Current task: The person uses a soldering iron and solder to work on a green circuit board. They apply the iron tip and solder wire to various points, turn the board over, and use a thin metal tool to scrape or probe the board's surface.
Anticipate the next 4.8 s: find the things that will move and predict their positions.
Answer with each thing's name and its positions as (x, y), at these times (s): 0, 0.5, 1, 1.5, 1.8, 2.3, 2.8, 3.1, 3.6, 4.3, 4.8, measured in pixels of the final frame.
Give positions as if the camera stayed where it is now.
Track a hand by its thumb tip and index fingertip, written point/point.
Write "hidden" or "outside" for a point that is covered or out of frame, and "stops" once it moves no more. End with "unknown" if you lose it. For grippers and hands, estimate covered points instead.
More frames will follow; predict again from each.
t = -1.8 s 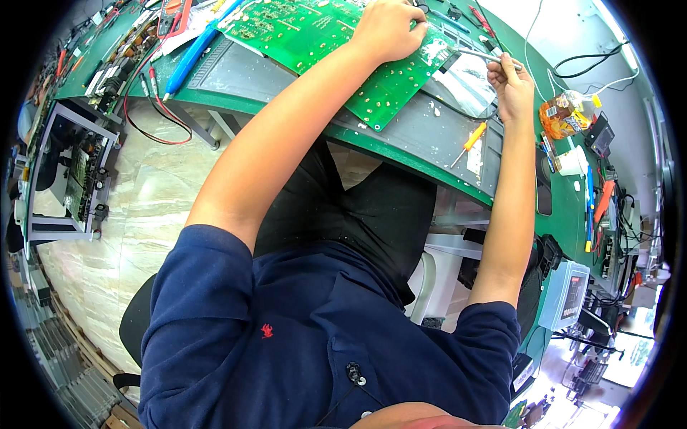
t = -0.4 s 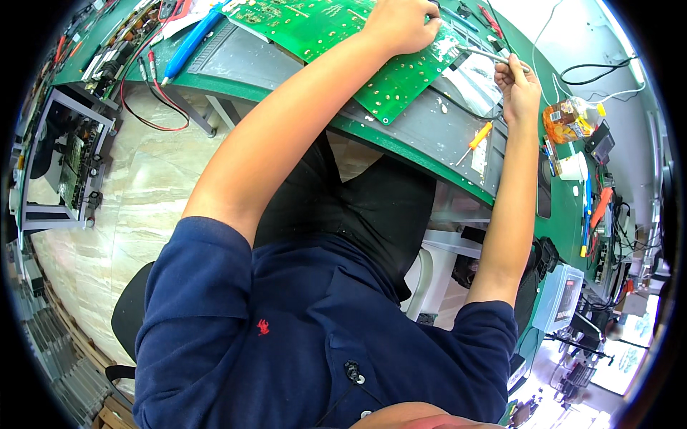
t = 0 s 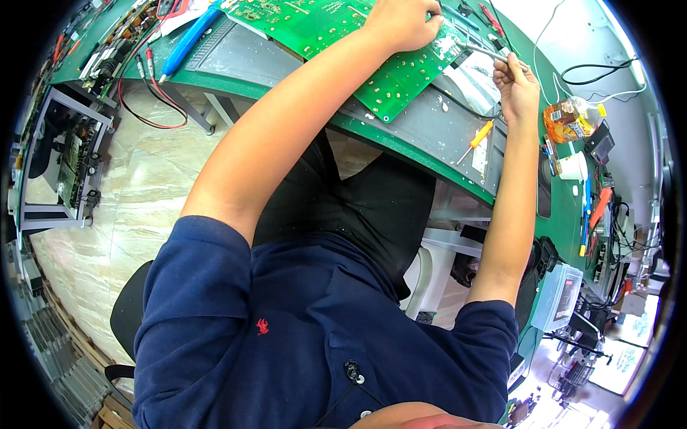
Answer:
left hand: (438, 17)/(430, 15) (438, 24)/(435, 22) (434, 32)/(439, 30) (435, 47)/(438, 42) (439, 47)/(437, 40) (439, 6)/(434, 6) (458, 143)/(445, 127) (368, 176)/(364, 161) (365, 182)/(369, 159) (421, 80)/(435, 60) (431, 33)/(441, 31)

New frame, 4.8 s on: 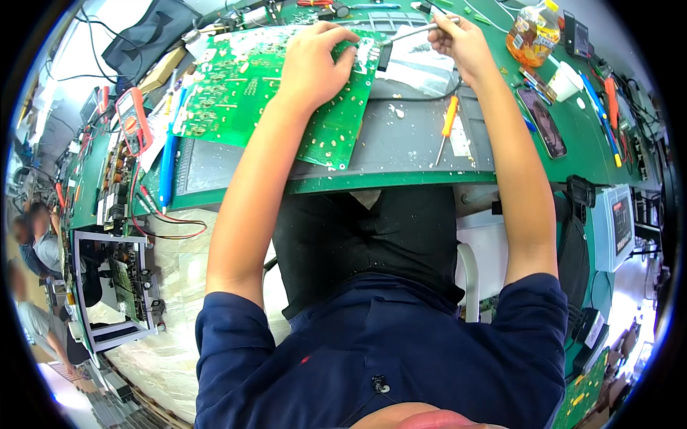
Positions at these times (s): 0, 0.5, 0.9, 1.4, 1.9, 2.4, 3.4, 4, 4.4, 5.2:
right hand: (433, 14)/(427, 20) (433, 13)/(428, 19) (430, 14)/(426, 22) (431, 13)/(430, 25) (432, 11)/(430, 22) (435, 10)/(433, 20) (433, 10)/(435, 24) (431, 12)/(432, 26) (445, 6)/(442, 19) (446, 7)/(442, 20)

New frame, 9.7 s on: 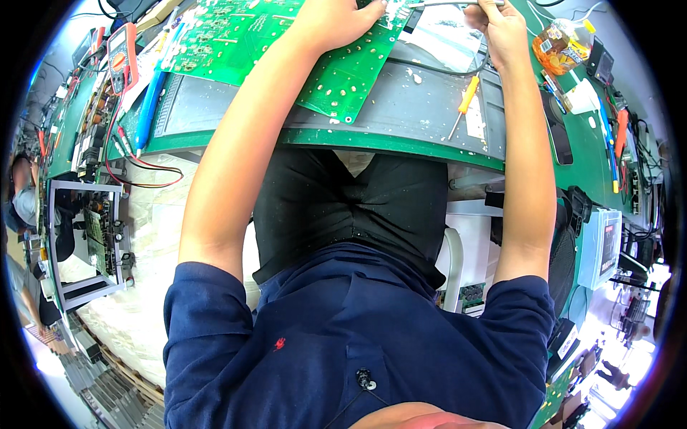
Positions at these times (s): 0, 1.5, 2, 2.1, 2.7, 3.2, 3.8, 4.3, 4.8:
thin metal tool: (454, 2) (454, 3) (453, 2) (452, 2) (454, 2) (456, 2) (456, 3) (454, 5) (494, 5)
left hand: (380, 2)/outside (381, 1)/outside (381, 1)/outside (380, 1)/outside (382, 1)/outside (380, 1)/outside outside outside outside
right hand: outside/(474, 1) outside/(475, 3) outside/(474, 2) outside/(474, 1) outside/(477, 1) outside/(478, 1) outside/(478, 1) outside outside

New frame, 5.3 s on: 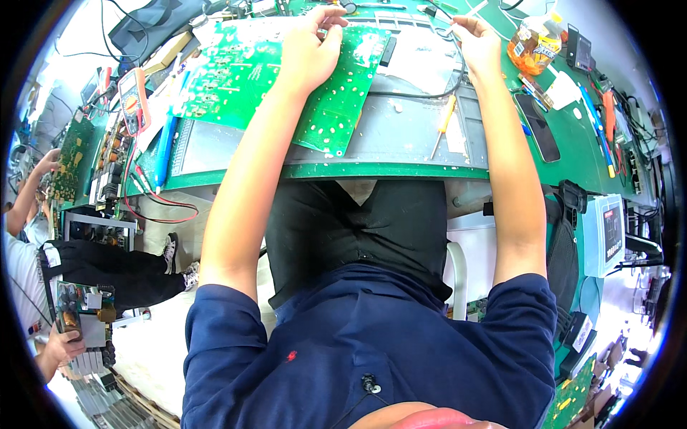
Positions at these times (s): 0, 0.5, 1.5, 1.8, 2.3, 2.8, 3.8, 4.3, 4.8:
thin metal tool: (451, 30) (447, 33) (439, 37) stops
left hand: (337, 27)/(344, 13) (351, 36)/(354, 18) (382, 62)/(380, 43) (385, 60)/(383, 36) (386, 64)/(382, 43) (387, 64)/(382, 43) (391, 69)/(386, 34) (389, 68)/(381, 47) (393, 73)/(385, 36)
right hand: (451, 23)/(451, 15) (437, 25)/(442, 22) (428, 26)/(432, 30) stops

